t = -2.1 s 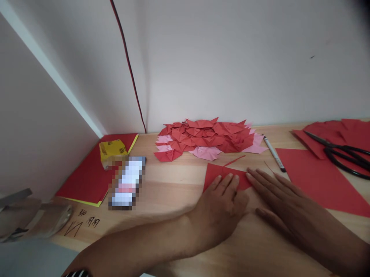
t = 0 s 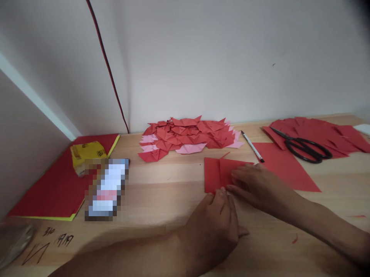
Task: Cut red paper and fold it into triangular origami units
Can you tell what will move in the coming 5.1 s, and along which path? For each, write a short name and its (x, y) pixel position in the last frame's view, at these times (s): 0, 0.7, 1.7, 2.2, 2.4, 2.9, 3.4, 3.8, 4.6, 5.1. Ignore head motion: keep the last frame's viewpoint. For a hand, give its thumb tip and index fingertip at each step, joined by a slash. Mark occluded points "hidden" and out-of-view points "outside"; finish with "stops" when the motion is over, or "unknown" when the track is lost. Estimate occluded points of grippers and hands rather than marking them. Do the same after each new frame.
left hand: (248, 233)/(232, 198) (247, 231)/(232, 198) (245, 226)/(233, 200) (245, 225)/(232, 201) (244, 226)/(233, 202) (233, 219)/(234, 201) (233, 219)/(234, 202) (236, 220)/(234, 200) (234, 217)/(234, 199) (238, 220)/(228, 199)
right hand: (228, 184)/(242, 191) (246, 170)/(267, 179) (250, 199)/(236, 188) (259, 181)/(250, 170) (258, 190)/(246, 173) (245, 204)/(232, 186) (251, 196)/(236, 176) (230, 184)/(217, 167) stops

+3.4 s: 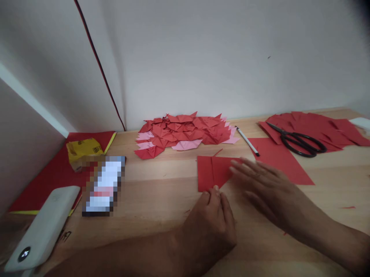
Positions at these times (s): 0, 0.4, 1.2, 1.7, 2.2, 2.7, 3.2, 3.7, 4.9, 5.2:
folded red paper: (214, 170) (211, 171) (211, 172) (210, 170) (212, 170) (214, 169) (216, 170) (216, 170) (219, 176) (218, 175)
left hand: (227, 213)/(228, 196) (230, 213)/(228, 195) (228, 211)/(228, 194) (232, 214)/(222, 194) (219, 206)/(217, 202) (219, 204)/(219, 197) (221, 205)/(220, 193) (217, 201)/(219, 193) (210, 188)/(213, 182) (210, 191)/(216, 186)
right hand: (245, 190)/(231, 172) (224, 179)/(213, 163) (223, 178)/(211, 161) (223, 179)/(211, 162) (224, 185)/(211, 165) (240, 195)/(228, 174) (243, 191)/(234, 170) (243, 191)/(233, 170) (231, 172)/(220, 171) (233, 183)/(223, 176)

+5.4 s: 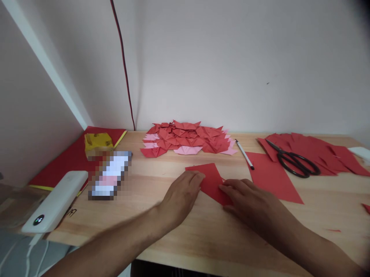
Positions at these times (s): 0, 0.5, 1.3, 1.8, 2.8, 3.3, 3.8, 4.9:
folded red paper: (212, 181) (211, 184) (210, 182) (210, 177) (215, 182) (217, 169) (205, 165) (204, 167)
left hand: (198, 187)/(205, 178) (188, 175)/(192, 162) (191, 166)/(191, 166) (198, 171)/(201, 170) (206, 175)/(206, 179) (207, 176)/(206, 176) (200, 171)/(198, 180) (190, 164)/(190, 173)
right hand: (228, 202)/(221, 188) (234, 208)/(226, 202) (213, 174)/(212, 167) (215, 172)/(213, 182) (214, 173)/(211, 181) (213, 180)/(214, 187) (213, 183)/(220, 191) (217, 174)/(226, 189)

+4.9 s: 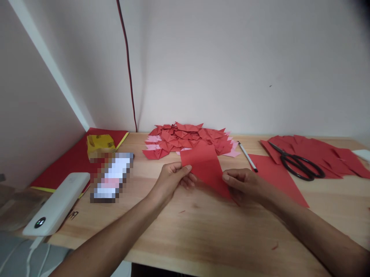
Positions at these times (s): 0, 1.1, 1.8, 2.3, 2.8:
folded red paper: (207, 169) (209, 171) (215, 171) (216, 167) (221, 162)
left hand: (194, 167)/(194, 175) (196, 167)/(192, 176) (211, 182)/(206, 190) (208, 177)/(202, 188) (214, 187)/(206, 196)
right hand: (220, 176)/(230, 191) (218, 182)/(229, 193) (220, 171)/(232, 189) (222, 170)/(230, 188) (227, 165)/(235, 183)

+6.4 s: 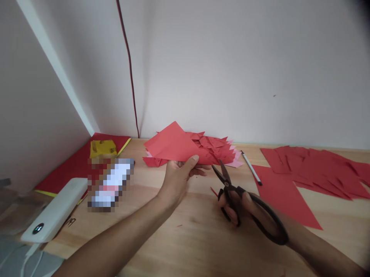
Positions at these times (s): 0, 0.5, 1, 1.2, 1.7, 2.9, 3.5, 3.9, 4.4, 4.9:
folded red paper: (175, 145) (178, 152) (178, 153) (179, 154) (179, 154) (179, 155) (180, 156) (183, 156) stops
left hand: (200, 155)/(201, 157) (202, 164)/(204, 164) (203, 165)/(205, 167) (202, 165)/(205, 166) (203, 165)/(206, 168) (203, 166)/(205, 167) (204, 167)/(206, 171) (207, 170)/(209, 175) (208, 170)/(210, 176) (208, 172)/(211, 178)

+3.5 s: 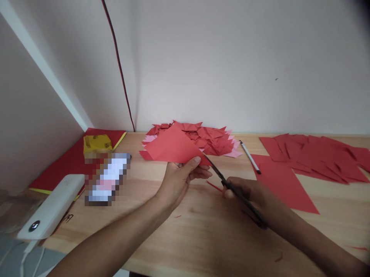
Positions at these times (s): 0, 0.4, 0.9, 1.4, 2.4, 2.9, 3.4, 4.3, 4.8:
folded red paper: (175, 147) (178, 148) (180, 149) (180, 149) (184, 152) (185, 153) (191, 153) (193, 153) (194, 154)
left hand: (201, 158)/(203, 162) (204, 160)/(206, 166) (205, 161)/(207, 167) (206, 163)/(208, 168) (210, 166)/(214, 173) (212, 169)/(216, 176) (203, 161)/(211, 166) (197, 156)/(200, 159) (199, 157)/(202, 160)

